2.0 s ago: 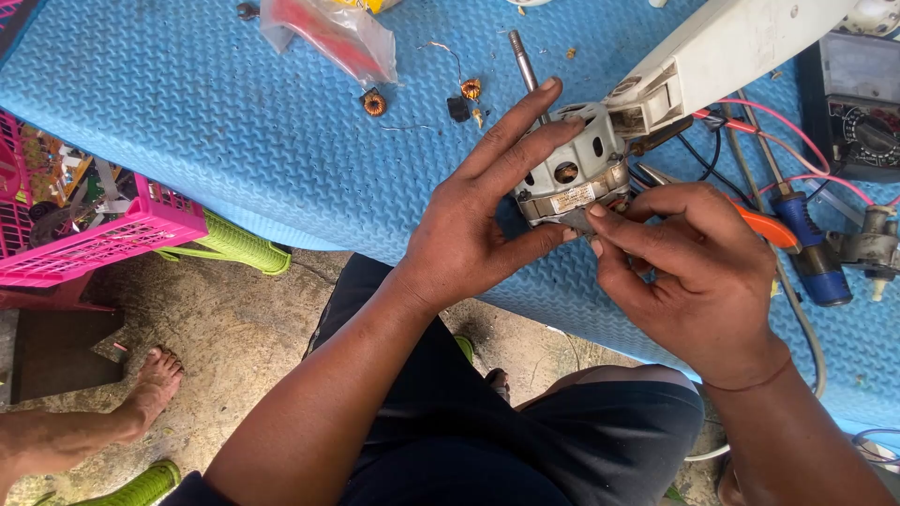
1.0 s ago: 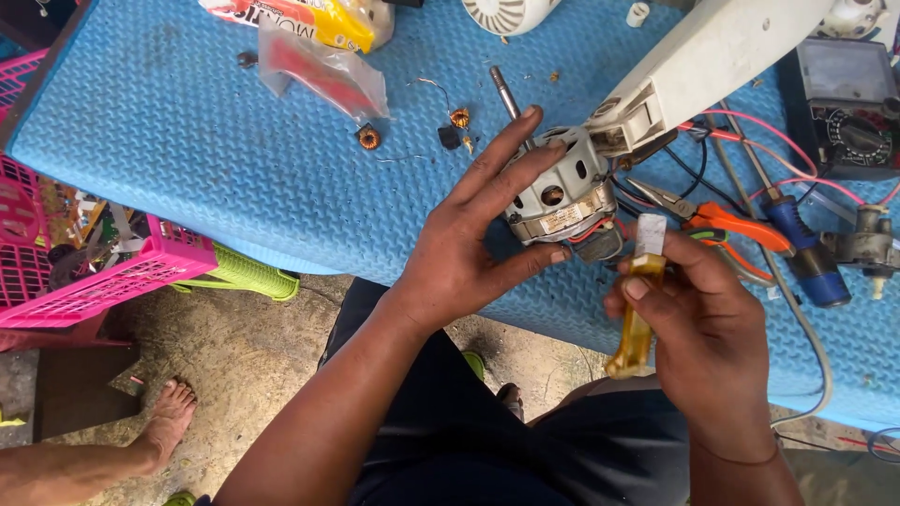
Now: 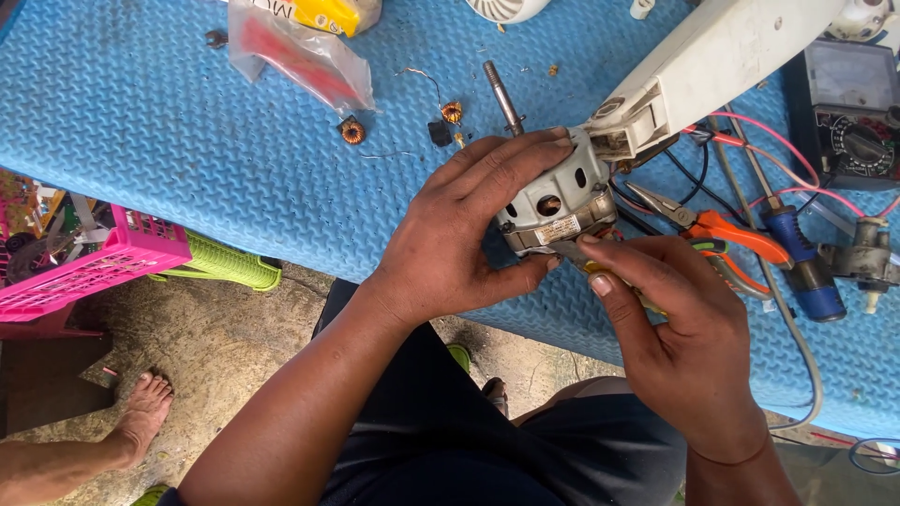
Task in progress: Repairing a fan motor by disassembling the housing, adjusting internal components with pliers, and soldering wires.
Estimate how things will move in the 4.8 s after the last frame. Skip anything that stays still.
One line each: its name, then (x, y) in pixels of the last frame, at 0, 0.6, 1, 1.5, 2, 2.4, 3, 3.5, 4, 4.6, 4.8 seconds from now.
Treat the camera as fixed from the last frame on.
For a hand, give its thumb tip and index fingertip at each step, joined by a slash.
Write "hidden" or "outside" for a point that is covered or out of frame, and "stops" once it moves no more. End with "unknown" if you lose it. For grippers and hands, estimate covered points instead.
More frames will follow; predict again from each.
yellow utility knife: (602, 273) (589, 270) (586, 271) (584, 272) (585, 272) (586, 281) (606, 278) (604, 277) (604, 278) (596, 298) (663, 280)
right hand: (600, 277)/(588, 242) (595, 278)/(582, 244) (594, 283)/(583, 245) (595, 283)/(583, 244) (595, 285)/(586, 245) (592, 289)/(580, 249) (602, 286)/(601, 251) (598, 282)/(596, 249) (590, 283)/(591, 249) (582, 294)/(578, 255) (644, 282)/(659, 234)

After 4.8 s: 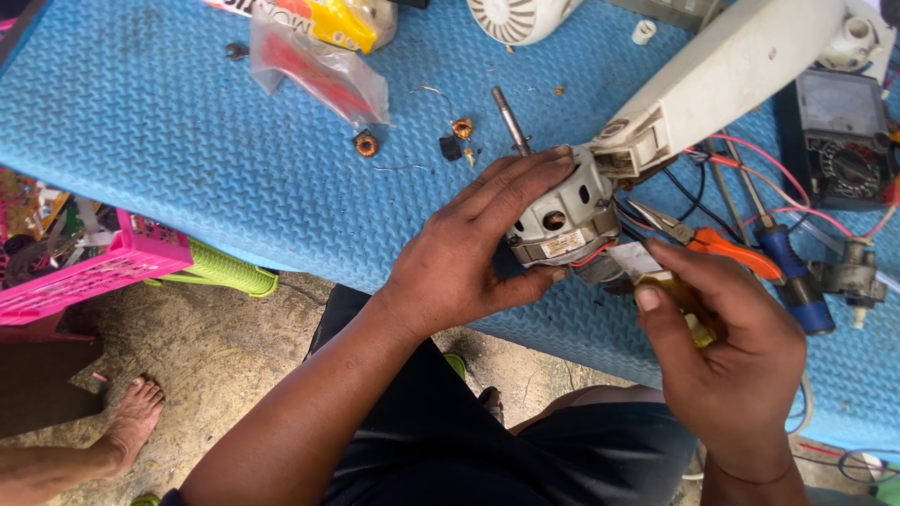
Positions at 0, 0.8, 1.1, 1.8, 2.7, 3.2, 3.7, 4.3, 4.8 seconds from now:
metal fan motor: (562, 214) (572, 223) (558, 225) (570, 228) (562, 245) (568, 239) (585, 242) (608, 245) (612, 250)
yellow utility knife: (667, 292) (815, 256) (881, 301) stops
left hand: (564, 276)/(560, 165) (531, 276)/(599, 156) (503, 268)/(607, 181) (577, 291)/(523, 179) (570, 300)/(532, 204) (580, 297)/(537, 201) (601, 297)/(549, 198) (615, 300)/(658, 242) (613, 299)/(664, 263)
right hand: (648, 294)/(663, 249) (734, 260)/(742, 217) (587, 330)/(614, 268) (600, 302)/(634, 250) (587, 306)/(604, 274) (584, 312)/(603, 285) (612, 298)/(642, 266) (621, 319)/(636, 293) (637, 302)/(633, 293)

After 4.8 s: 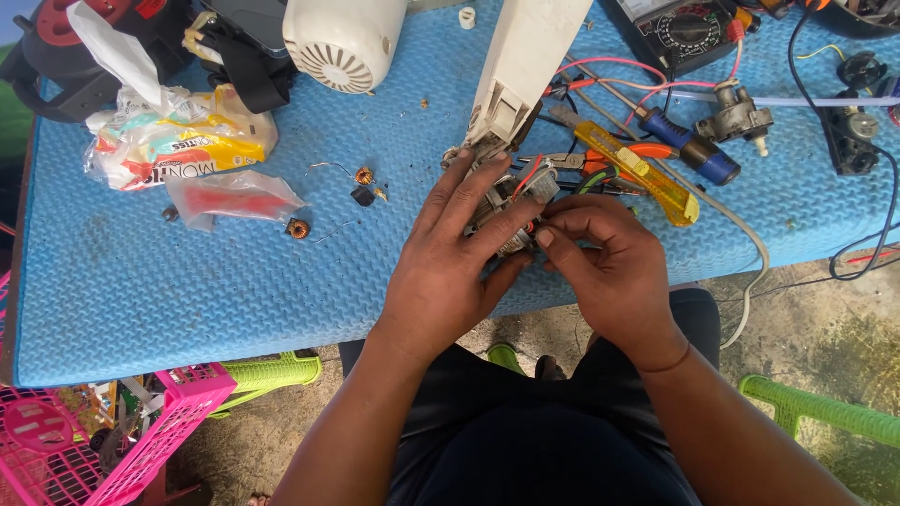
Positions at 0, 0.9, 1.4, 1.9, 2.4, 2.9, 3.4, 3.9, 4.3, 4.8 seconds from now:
metal fan motor: (503, 211) (503, 217) (507, 217) (492, 201) (461, 206) (449, 211) stops
left hand: (524, 246)/(535, 204) (520, 251)/(524, 203) (518, 271)/(528, 203) (521, 240)/(495, 163) (507, 237)/(444, 178) (498, 251)/(441, 190) (499, 254)/(456, 198) (452, 210)/(448, 187) (453, 206)/(455, 183) (435, 195)/(447, 165)
right hand: (547, 237)/(543, 232) (546, 252)/(548, 229) (543, 254)/(550, 224) (538, 219)/(539, 194) (500, 212)/(501, 182) (492, 219)/(470, 178) (488, 218)/(462, 180) (495, 222)/(470, 182) (486, 206)/(479, 187) (483, 199)/(473, 176)

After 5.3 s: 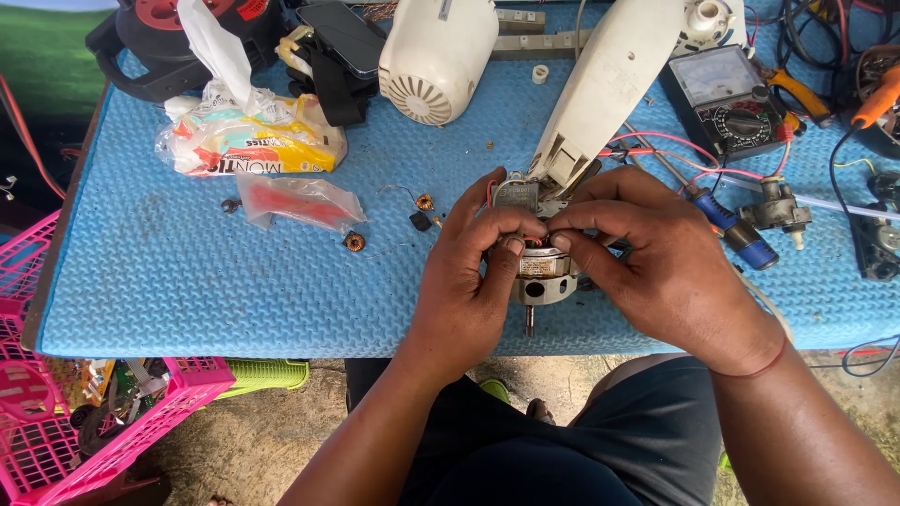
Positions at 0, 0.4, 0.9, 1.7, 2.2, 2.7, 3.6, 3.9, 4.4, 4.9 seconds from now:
left hand: (515, 238)/(542, 232) (520, 241)/(538, 232) (514, 243)/(527, 230) (517, 242)/(533, 233) (552, 276)/(546, 239) (558, 271)/(555, 239) (537, 275)/(528, 241) stops

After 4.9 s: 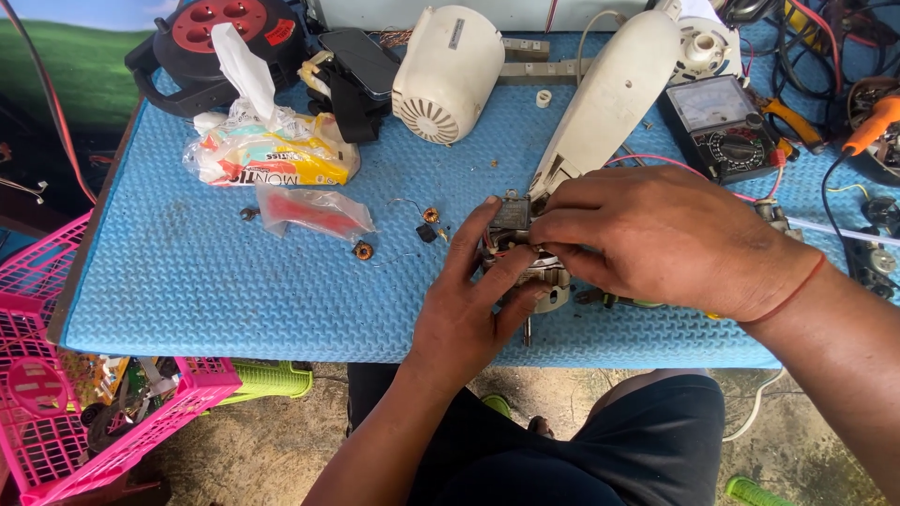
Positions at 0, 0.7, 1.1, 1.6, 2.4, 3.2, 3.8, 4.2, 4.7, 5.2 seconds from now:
yellow utility knife: hidden (674, 246) (670, 240) (682, 193) (696, 208) stops
orange-handled needle-nose pliers: (644, 243) (644, 243) (644, 243) (644, 243) (672, 231) (649, 209) (634, 188) (609, 170) (594, 164) (592, 161)
left hand: (539, 289)/(536, 250) (550, 296)/(536, 261) (548, 294)/(535, 258) (548, 294)/(535, 259) (543, 295)/(536, 255) (545, 295)/(534, 257) (542, 296)/(534, 255) (530, 286)/(516, 250) stops
right hand: (552, 258)/(541, 240) (680, 285)/(671, 243) (681, 280)/(680, 224) (678, 252)/(677, 209) (672, 253)/(678, 236) (661, 221)/(612, 190) (651, 203)/(599, 187) (614, 180)/(569, 176) (591, 166)/(554, 174) (602, 154)/(561, 182)

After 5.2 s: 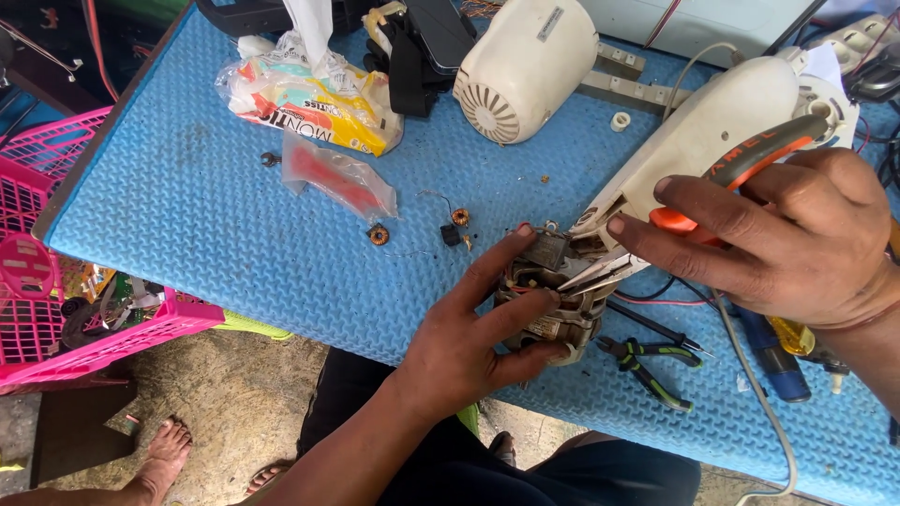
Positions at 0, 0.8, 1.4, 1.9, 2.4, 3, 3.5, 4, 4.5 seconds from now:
right hand: (682, 220)/(626, 240) (656, 228)/(621, 231) (648, 215)/(618, 226) (652, 221)/(620, 226) (652, 220)/(620, 224) (660, 218)/(622, 227) (667, 224)/(624, 224) (663, 224)/(620, 221) (658, 222)/(626, 224)

